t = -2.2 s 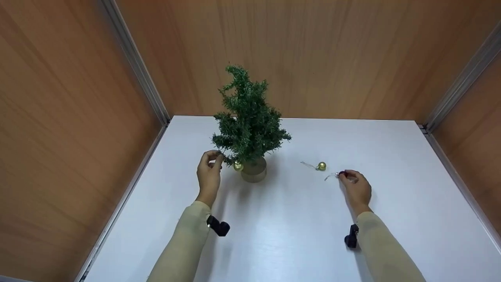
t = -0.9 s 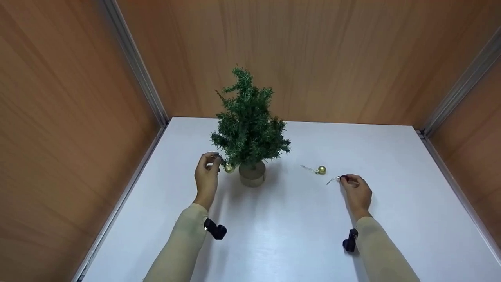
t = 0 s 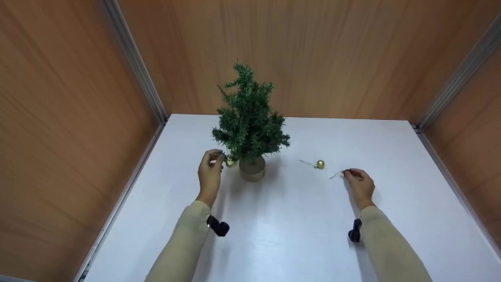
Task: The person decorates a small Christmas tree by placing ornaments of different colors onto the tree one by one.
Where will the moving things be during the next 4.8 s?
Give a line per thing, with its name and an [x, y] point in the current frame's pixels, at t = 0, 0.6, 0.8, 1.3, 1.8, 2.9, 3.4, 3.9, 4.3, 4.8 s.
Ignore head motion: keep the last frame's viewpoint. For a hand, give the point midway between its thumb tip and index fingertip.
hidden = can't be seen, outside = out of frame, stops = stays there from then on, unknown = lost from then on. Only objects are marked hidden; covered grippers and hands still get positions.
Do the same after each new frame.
red ball ornament: [347, 172] [354, 170] [356, 166] [359, 160] [363, 154] [348, 154] [341, 153] [335, 152] [331, 152] [324, 149]
right hand: [344, 171] [351, 168] [353, 164] [356, 157] [359, 153] [345, 153] [339, 152] [332, 152] [328, 150] [322, 148]

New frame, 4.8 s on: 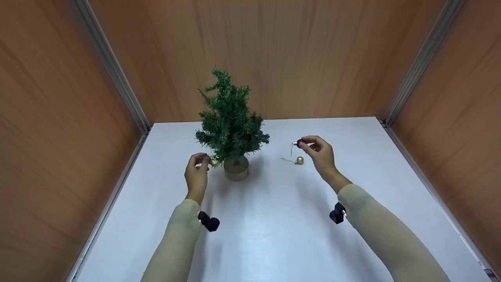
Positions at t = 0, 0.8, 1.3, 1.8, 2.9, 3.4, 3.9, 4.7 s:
red ball ornament: [300, 143] [292, 143] [288, 143] [285, 145] [275, 143] [271, 144] [270, 147] [267, 151]
left hand: [203, 156] [202, 156] [202, 156] [203, 156] [198, 154] [217, 145] [249, 151] [257, 152]
right hand: [298, 142] [289, 142] [286, 142] [283, 143] [272, 142] [269, 143] [268, 145] [265, 150]

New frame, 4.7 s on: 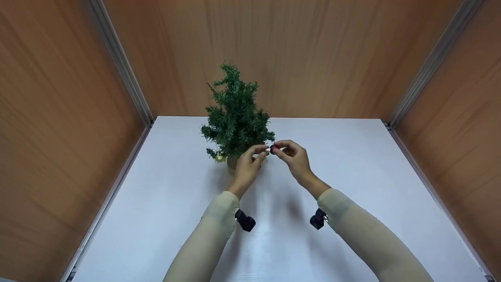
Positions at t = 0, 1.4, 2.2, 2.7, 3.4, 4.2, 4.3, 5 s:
red ball ornament: [273, 149] [265, 160] [257, 163] [255, 162] [251, 158] [247, 150] [246, 149] [246, 145]
left hand: [263, 150] [257, 148] [254, 150] [253, 149] [246, 146] [239, 141] [238, 139] [236, 133]
right hand: [271, 147] [264, 159] [255, 154] [253, 153] [248, 148] [245, 140] [244, 139] [241, 131]

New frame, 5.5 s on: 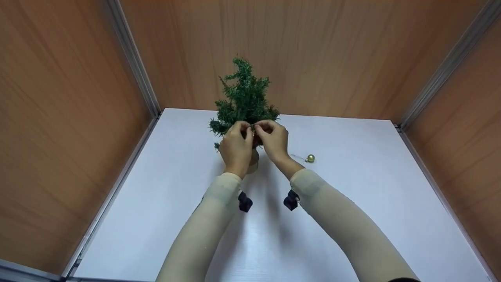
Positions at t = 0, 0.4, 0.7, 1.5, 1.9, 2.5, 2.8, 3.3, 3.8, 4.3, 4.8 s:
left hand: [246, 128] [247, 128] [248, 131] [249, 135] [247, 136] [212, 136] [206, 142] [210, 146] [215, 146] stops
right hand: [252, 125] [253, 126] [254, 128] [254, 134] [255, 135] [268, 135] [274, 137] [284, 138] [292, 138] [303, 143] [312, 147]

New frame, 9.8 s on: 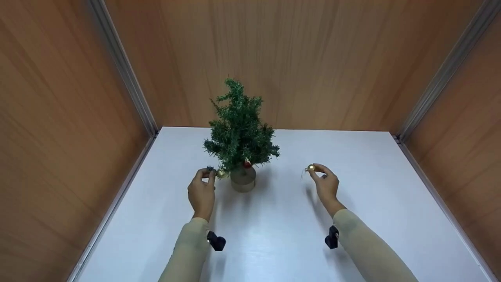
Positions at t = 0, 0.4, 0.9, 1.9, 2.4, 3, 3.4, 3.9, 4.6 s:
gold ball ornament: [311, 168] [310, 168] [306, 166] [304, 175] [305, 182] [307, 182] [304, 182] [300, 181] [288, 186]
left hand: [210, 171] [210, 171] [211, 170] [211, 171] [211, 170] [210, 168] [208, 169] [235, 175] [272, 189]
right hand: [307, 167] [307, 166] [303, 165] [300, 175] [300, 182] [302, 183] [299, 182] [295, 181] [284, 186]

